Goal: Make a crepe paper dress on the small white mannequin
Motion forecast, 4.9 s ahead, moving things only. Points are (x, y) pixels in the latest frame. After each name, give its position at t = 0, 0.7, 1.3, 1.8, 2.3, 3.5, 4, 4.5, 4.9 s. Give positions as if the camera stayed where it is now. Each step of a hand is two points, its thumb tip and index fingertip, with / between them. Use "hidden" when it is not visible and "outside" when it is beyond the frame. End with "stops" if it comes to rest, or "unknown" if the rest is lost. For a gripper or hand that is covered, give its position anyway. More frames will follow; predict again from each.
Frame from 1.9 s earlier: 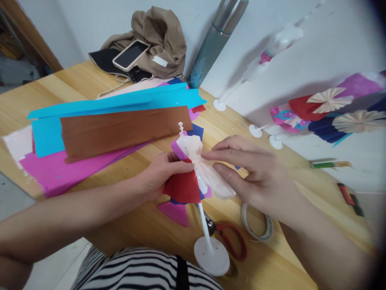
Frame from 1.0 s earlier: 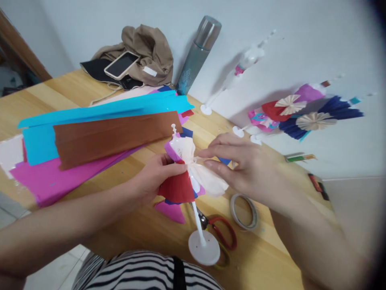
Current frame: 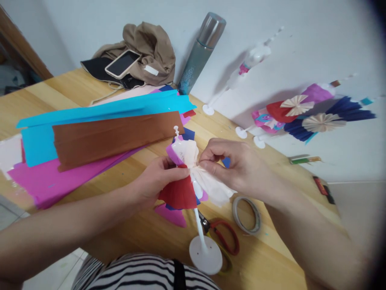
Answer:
small white mannequin with crepe paper dress: (189, 176) (190, 177) (190, 177) (189, 176) (180, 173) (185, 179) (186, 179) (189, 179) (190, 180)
magenta crepe paper piece: (173, 216) (173, 216) (173, 216) (173, 216) (173, 216) (196, 173) (203, 176) (213, 179) (208, 192)
red crepe paper piece: (180, 193) (180, 193) (180, 194) (179, 192) (174, 182) (177, 191) (178, 191) (180, 193) (180, 195)
left hand: (198, 171)/(193, 168) (198, 172)/(192, 171) (196, 174)/(191, 171) (195, 173)/(192, 170) (182, 163)/(181, 164) (193, 171)/(194, 167) (193, 171)/(191, 170) (197, 175)/(199, 167) (198, 175)/(195, 171)
right hand: (199, 161)/(205, 171) (197, 162)/(201, 169) (205, 159)/(204, 168) (226, 163)/(218, 171) (186, 224)/(179, 230) (212, 183)/(207, 189) unknown

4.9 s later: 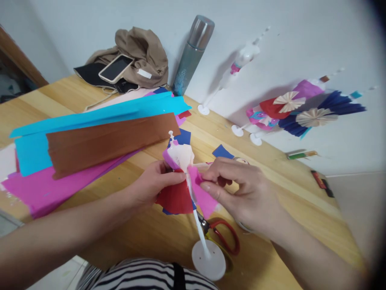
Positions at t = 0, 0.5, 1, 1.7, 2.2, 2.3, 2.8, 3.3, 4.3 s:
magenta crepe paper piece: (202, 193) (201, 206) (218, 173) (199, 168) (225, 183) (220, 187) (212, 191) stops
left hand: (193, 176)/(191, 172) (195, 178)/(198, 166) (192, 178)/(189, 173) stops
right hand: (202, 177)/(204, 187) (217, 209)/(216, 221) (220, 177)/(226, 195) (197, 168)/(209, 177) (210, 159)/(207, 160) (204, 164)/(204, 170) (200, 172)/(199, 181) (200, 170)/(198, 180) (211, 175)/(193, 174)

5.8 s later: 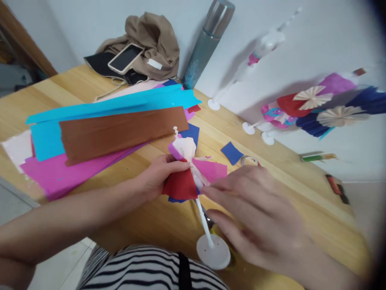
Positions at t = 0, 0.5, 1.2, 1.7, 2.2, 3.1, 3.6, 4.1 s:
magenta crepe paper piece: hidden (206, 169) (214, 172) (214, 169) hidden hidden (214, 174) (216, 170)
red crepe paper piece: hidden (177, 186) (181, 184) (183, 181) (175, 178) (178, 177) (191, 159) (195, 159)
right hand: (213, 204)/(205, 193) (195, 195)/(181, 194) (197, 165)/(188, 169) (196, 163)/(194, 168) (177, 191)/(183, 198) (185, 185)/(187, 195) (200, 150)/(207, 158) (191, 168)/(188, 148)

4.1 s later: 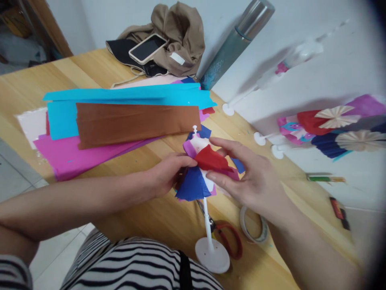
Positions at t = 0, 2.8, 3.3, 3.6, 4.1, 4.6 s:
magenta crepe paper piece: (231, 175) (223, 176) (224, 170) (229, 176) (228, 175) (226, 179)
red crepe paper piece: (212, 160) (206, 187) (204, 188) (206, 188) (205, 189) (200, 188)
left hand: (199, 166)/(202, 164) (208, 167)/(210, 167) (210, 162)/(212, 166) (207, 163)/(206, 163) (214, 163)/(213, 161) (209, 164)/(207, 164)
right hand: (207, 169)/(206, 149) (221, 203)/(207, 173) (210, 189)/(203, 170) (231, 168)/(221, 163) (234, 187)/(221, 170) (212, 181)/(204, 167)

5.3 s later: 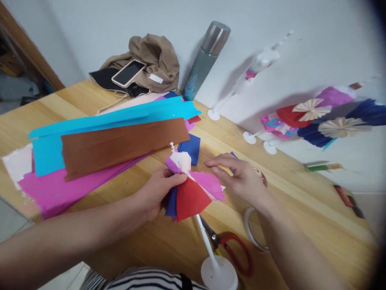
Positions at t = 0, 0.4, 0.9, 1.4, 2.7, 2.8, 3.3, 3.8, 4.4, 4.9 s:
magenta crepe paper piece: (210, 184) (210, 184) (211, 185) (211, 186) (209, 183) (209, 183) (212, 195) (210, 185) (208, 191) (205, 197)
right hand: (211, 166)/(204, 166) (243, 155)/(237, 152) (237, 167)/(228, 165) (220, 201)/(210, 181) (194, 177)/(199, 183) (193, 177)/(195, 182) (191, 178)/(192, 182) (195, 176)/(194, 182) (192, 179)/(194, 186) (191, 179)/(195, 189)

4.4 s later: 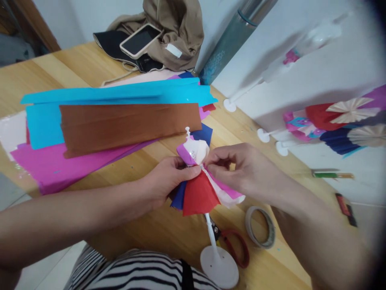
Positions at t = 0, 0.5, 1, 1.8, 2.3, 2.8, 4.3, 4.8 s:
magenta crepe paper piece: (224, 186) (219, 192) (222, 189) (228, 184) (230, 172) (230, 179) hidden (205, 171)
red crepe paper piece: (200, 196) (196, 196) (197, 195) (200, 194) (202, 195) (200, 196) (196, 201) (191, 194)
left hand: (209, 168)/(203, 169) (205, 168)/(202, 171) (206, 166)/(208, 168) (200, 172)/(202, 170) (201, 171)/(202, 171) (203, 171)/(202, 170) (202, 178)/(198, 177) (194, 172)/(195, 180)
right hand: (206, 170)/(207, 179) (205, 170)/(208, 182) (210, 170)/(208, 180) (206, 173)/(205, 176) (222, 161)/(220, 169) (211, 170)/(212, 184) (212, 175)/(203, 177) (209, 186)/(199, 186)

